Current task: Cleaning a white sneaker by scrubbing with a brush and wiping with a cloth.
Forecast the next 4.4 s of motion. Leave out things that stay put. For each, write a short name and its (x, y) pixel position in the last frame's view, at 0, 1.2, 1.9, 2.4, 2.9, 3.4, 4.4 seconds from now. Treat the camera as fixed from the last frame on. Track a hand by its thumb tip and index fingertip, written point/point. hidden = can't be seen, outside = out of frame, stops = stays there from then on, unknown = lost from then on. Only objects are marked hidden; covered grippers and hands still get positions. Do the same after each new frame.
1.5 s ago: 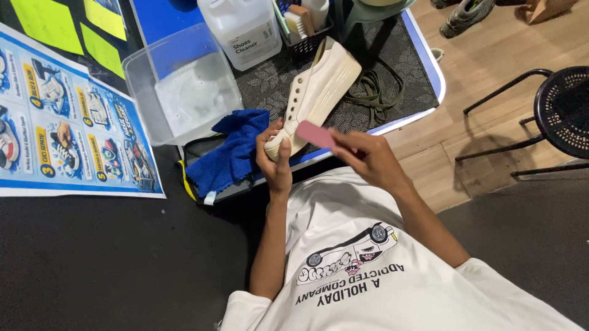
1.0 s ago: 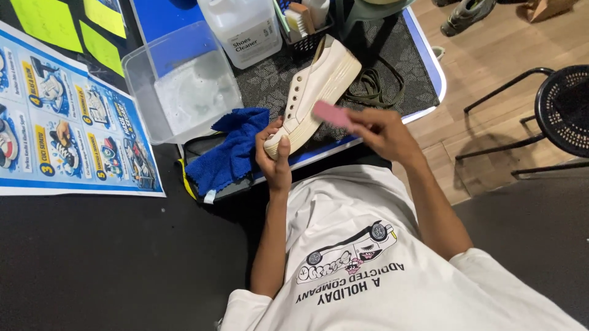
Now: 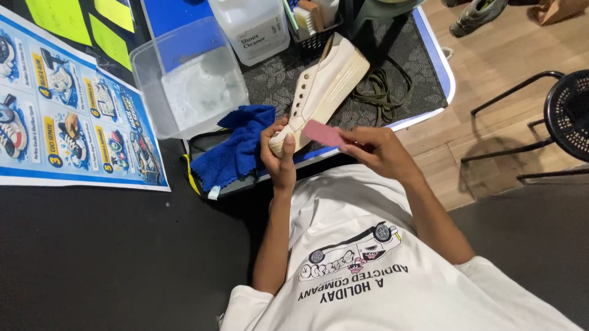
pink scrubbing brush: (326, 134) (339, 123) (350, 108) (363, 100) (350, 109) (348, 100) (338, 118)
right hand: (341, 149)/(334, 134) (349, 142)/(347, 126) (359, 129)/(358, 113) (372, 120)/(372, 106) (358, 128)/(356, 117) (358, 121)/(356, 111) (353, 136)/(346, 127)

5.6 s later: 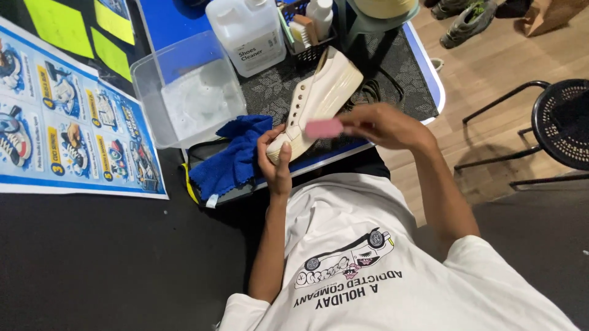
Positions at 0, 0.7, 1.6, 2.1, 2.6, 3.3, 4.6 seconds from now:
pink scrubbing brush: (326, 129) (338, 109) (343, 113) (342, 116) (349, 114) (348, 99) (323, 134)
right hand: (345, 131)/(331, 127) (358, 116)/(347, 112) (367, 119)/(351, 112) (367, 123)/(349, 118) (368, 117)/(353, 110) (369, 111)/(355, 103) (340, 149)/(332, 142)

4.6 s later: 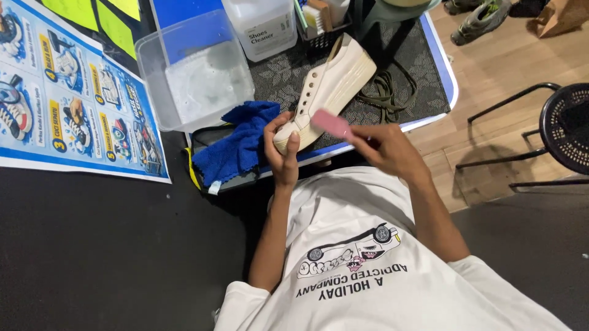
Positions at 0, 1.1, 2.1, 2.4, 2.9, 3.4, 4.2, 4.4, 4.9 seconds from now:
pink scrubbing brush: (333, 125) (360, 101) (355, 106) (357, 99) (338, 122) (345, 124) (354, 105) (359, 94) (332, 122)
right hand: (349, 141)/(341, 134) (372, 118)/(366, 106) (369, 124)/(361, 114) (367, 119)/(361, 107) (350, 138)/(344, 126) (355, 141)/(351, 131) (364, 122)/(359, 112) (367, 114)/(362, 104) (347, 137)/(340, 129)

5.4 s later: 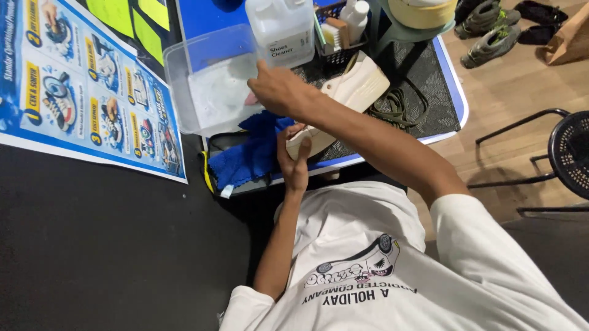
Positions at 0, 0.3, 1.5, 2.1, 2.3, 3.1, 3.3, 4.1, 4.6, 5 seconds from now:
white laceless platform sneaker: (347, 95) (355, 89) (342, 103) (339, 102) (336, 104) (345, 92) (343, 92) (329, 100) (338, 99) (338, 97)
blue microfiber cloth: (250, 154) (250, 154) (450, 133) (376, 64) (369, 75) (345, 120) (345, 120) (389, 89) (359, 122) (319, 160)
left hand: (306, 139)/(301, 130) (303, 135)/(296, 125) (303, 139)/(300, 128) (306, 140)/(303, 131) (306, 140)/(303, 130) (300, 135)/(295, 120) (302, 136)/(295, 121) (296, 135)/(294, 122) stops
right hand: (255, 96)/(263, 88) (266, 98)/(279, 84) (492, 136)/(464, 76) (362, 88)/(366, 82) (356, 93)/(355, 77) (318, 150)/(311, 137) (324, 157)/(317, 146) (422, 73)/(423, 55) (364, 147)/(356, 138) (342, 147)/(320, 138)

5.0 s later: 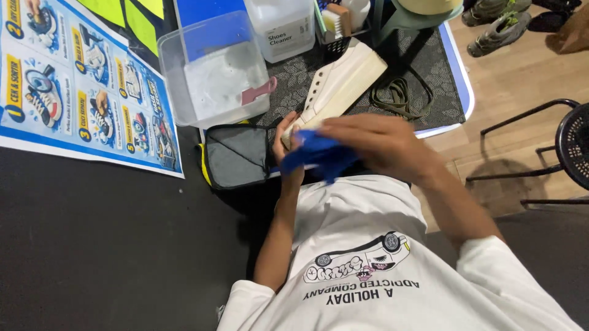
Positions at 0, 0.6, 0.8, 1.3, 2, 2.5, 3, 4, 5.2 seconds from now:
white laceless platform sneaker: (340, 88) (348, 83) (352, 80) (359, 74) (342, 104) (341, 104) (334, 94) (343, 92) (336, 95)
pink scrubbing brush: (258, 92) (258, 92) (248, 96) (230, 82) (211, 42) (203, 50) (334, 68) (341, 119) (370, 98)
blue microfiber cloth: (319, 154) (248, 151) stops
left hand: (296, 127)/(292, 114) (301, 128)/(302, 118) (302, 125)/(281, 102) (315, 124)/(303, 114) (321, 131)/(297, 113) (321, 130)/(298, 115) (314, 128)/(283, 118) (297, 127)/(284, 117) (299, 127)/(285, 122)
right hand: (343, 142)/(320, 132) (249, 83)/(249, 67) (254, 102)/(260, 82) (245, 65)/(241, 63) (253, 24)/(232, 22) (235, 48)/(231, 40) (359, 97)/(353, 91) (354, 125)/(351, 118) (377, 115)/(373, 113)

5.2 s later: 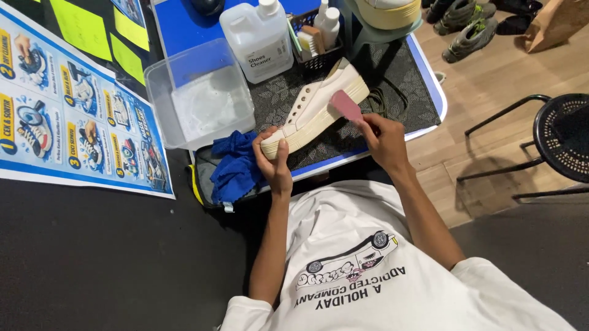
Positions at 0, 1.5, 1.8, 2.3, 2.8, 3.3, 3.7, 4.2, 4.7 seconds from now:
pink scrubbing brush: (348, 108) (366, 111) (355, 117) (353, 118) (359, 109) (357, 110) (343, 127) (337, 129) (358, 109)
left hand: (283, 140)/(270, 136) (283, 142)/(270, 137) (280, 142)/(267, 136) (281, 139)/(269, 134) (290, 140)/(264, 129) (292, 140)/(278, 129) (295, 141)/(279, 130) stops
right hand: (356, 123)/(353, 121) (376, 117)/(375, 113) (368, 125)/(370, 118) (365, 128)/(364, 124) (370, 126)/(368, 124) (366, 127)/(362, 124) (354, 143)/(349, 141) (348, 148)/(343, 145) (365, 124)/(360, 125)

